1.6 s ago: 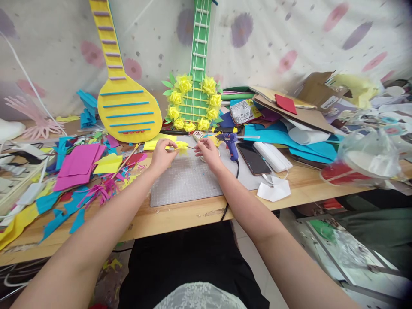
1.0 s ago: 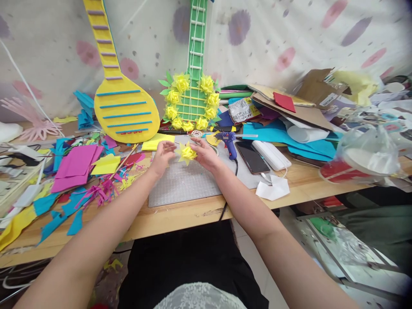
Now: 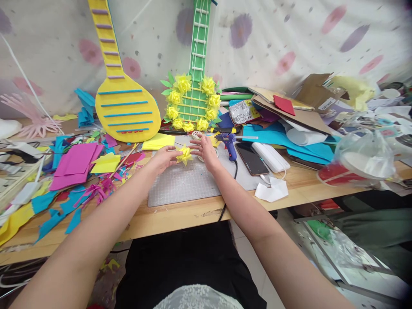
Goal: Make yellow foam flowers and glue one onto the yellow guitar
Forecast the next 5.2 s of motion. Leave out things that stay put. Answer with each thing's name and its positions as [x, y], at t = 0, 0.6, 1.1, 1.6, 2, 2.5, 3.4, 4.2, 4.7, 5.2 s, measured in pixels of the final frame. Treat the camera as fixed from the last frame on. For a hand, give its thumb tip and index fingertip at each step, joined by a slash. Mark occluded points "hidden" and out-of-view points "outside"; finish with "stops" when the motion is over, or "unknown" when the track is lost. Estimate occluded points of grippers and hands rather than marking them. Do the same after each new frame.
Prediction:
yellow foam flower: [185, 155] [179, 147] [179, 157] [181, 155] [181, 155] [181, 155] [177, 146] [164, 147] [133, 143] [104, 139]
yellow foam guitar: [126, 103] [126, 103] [126, 103] [126, 103] [126, 103] [126, 103] [126, 103] [126, 103] [123, 104] [136, 121]
left hand: [185, 152]/[178, 148] [180, 153]/[180, 140] [177, 165]/[179, 155] [165, 163]/[162, 161] [161, 167]/[159, 163] [164, 161]/[165, 148] [173, 153]/[180, 148] [161, 145]/[161, 140] [127, 139]/[126, 137] [100, 138]/[98, 136]
right hand: [201, 134]/[197, 136] [208, 135]/[208, 139] [203, 141]/[205, 141] [202, 143]/[203, 141] [201, 145]/[202, 144] [217, 158]/[216, 158] [185, 144]/[188, 139] [169, 146]/[174, 138] [159, 124]/[161, 125] unknown

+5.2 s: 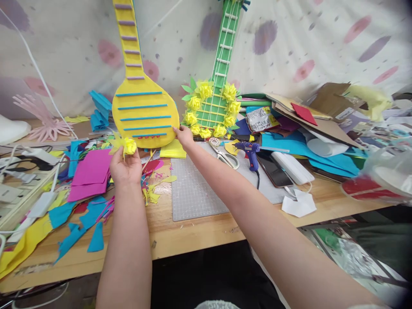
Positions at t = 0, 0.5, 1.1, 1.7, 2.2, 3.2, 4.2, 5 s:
yellow foam flower: [127, 146] [117, 131] [157, 136] [180, 144] [180, 146] [182, 151] [179, 151] [179, 149]
yellow foam guitar: [160, 126] [179, 148] [191, 165] [208, 178] stops
blue hot glue gun: [251, 151] [251, 151] [251, 151] [252, 149] [254, 148] [213, 145] stops
left hand: [123, 145]/[121, 143] [111, 129]/[112, 122] [157, 138]/[157, 133] [180, 143]/[180, 141] [178, 145]/[181, 143] [179, 140]/[184, 142] [175, 142]/[181, 143] [174, 142]/[181, 143]

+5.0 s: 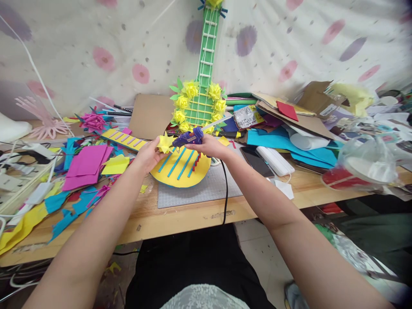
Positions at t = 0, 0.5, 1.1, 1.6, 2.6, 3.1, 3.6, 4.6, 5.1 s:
yellow foam flower: [165, 143] [165, 143] [165, 143] [164, 143] [163, 144] [137, 131] [144, 150] [148, 154] [147, 156]
blue hot glue gun: [191, 138] [191, 136] [188, 136] [191, 135] [188, 134] [208, 129] [235, 136] [236, 140] [235, 140]
left hand: [160, 137]/[166, 138] [161, 137]/[167, 139] [161, 136]/[166, 138] [160, 136]/[165, 138] [159, 136]/[165, 137] [128, 126]/[136, 126] [150, 158]/[147, 144] [153, 161]/[150, 145] [147, 156]/[144, 145]
right hand: [185, 146]/[188, 144] [185, 144]/[187, 144] [183, 145]/[185, 144] [185, 145]/[187, 144] [181, 144]/[186, 145] [199, 135]/[201, 141] [231, 136]/[228, 143] [230, 138]/[228, 145] [229, 139]/[228, 146]

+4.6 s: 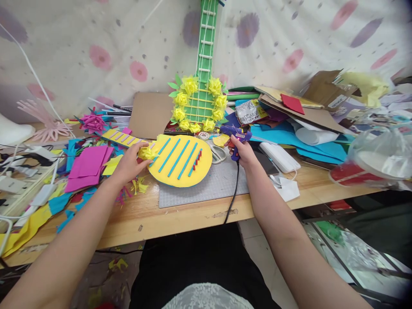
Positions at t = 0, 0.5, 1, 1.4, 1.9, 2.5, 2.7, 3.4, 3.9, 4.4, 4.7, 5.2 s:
left hand: [152, 161]/[148, 145] [146, 156]/[143, 145] [148, 155]/[148, 153] [139, 148]/[141, 144] [136, 157]/[145, 141] [135, 159]/[148, 143] [135, 160]/[149, 144] [135, 159]/[149, 146] [135, 159]/[150, 146] stops

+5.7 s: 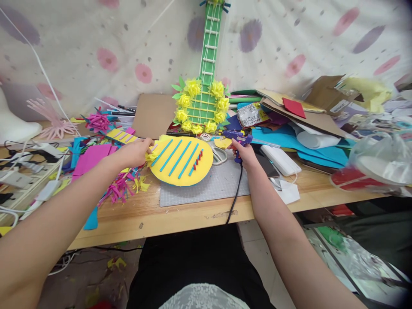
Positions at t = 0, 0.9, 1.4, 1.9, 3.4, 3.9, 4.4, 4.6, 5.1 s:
yellow foam flower: [150, 158] [149, 158] [148, 154] [149, 154] [144, 149] [141, 152] [140, 145] stops
yellow foam guitar: [175, 159] [175, 159] [175, 159] [175, 159] [171, 153] [169, 154] [168, 150] stops
left hand: [141, 158]/[153, 146] [140, 158]/[153, 147] [137, 151]/[149, 140] [128, 153]/[130, 139] [132, 142]/[129, 138] [126, 141]/[126, 141] unknown

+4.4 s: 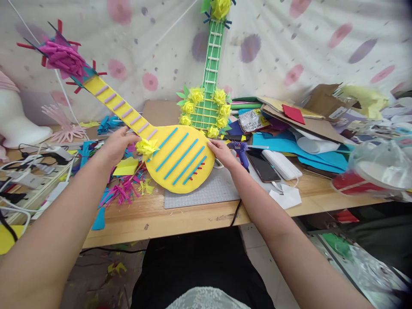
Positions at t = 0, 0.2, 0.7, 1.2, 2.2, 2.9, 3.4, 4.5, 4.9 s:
yellow foam flower: [147, 149] [150, 147] [151, 148] [151, 148] [152, 146] [152, 109] [136, 88] [126, 94] [125, 95]
yellow foam guitar: [173, 154] [174, 154] [174, 154] [175, 153] [175, 155] [171, 126] [154, 108] [141, 113] [140, 114]
right hand: [207, 143]/[203, 144] [208, 144]/[203, 144] [209, 143]/[204, 143] [208, 143]/[203, 143] [208, 147]/[205, 150] [203, 135]/[200, 134] [184, 123]/[183, 121] [166, 134]/[167, 131] [176, 145]/[174, 141]

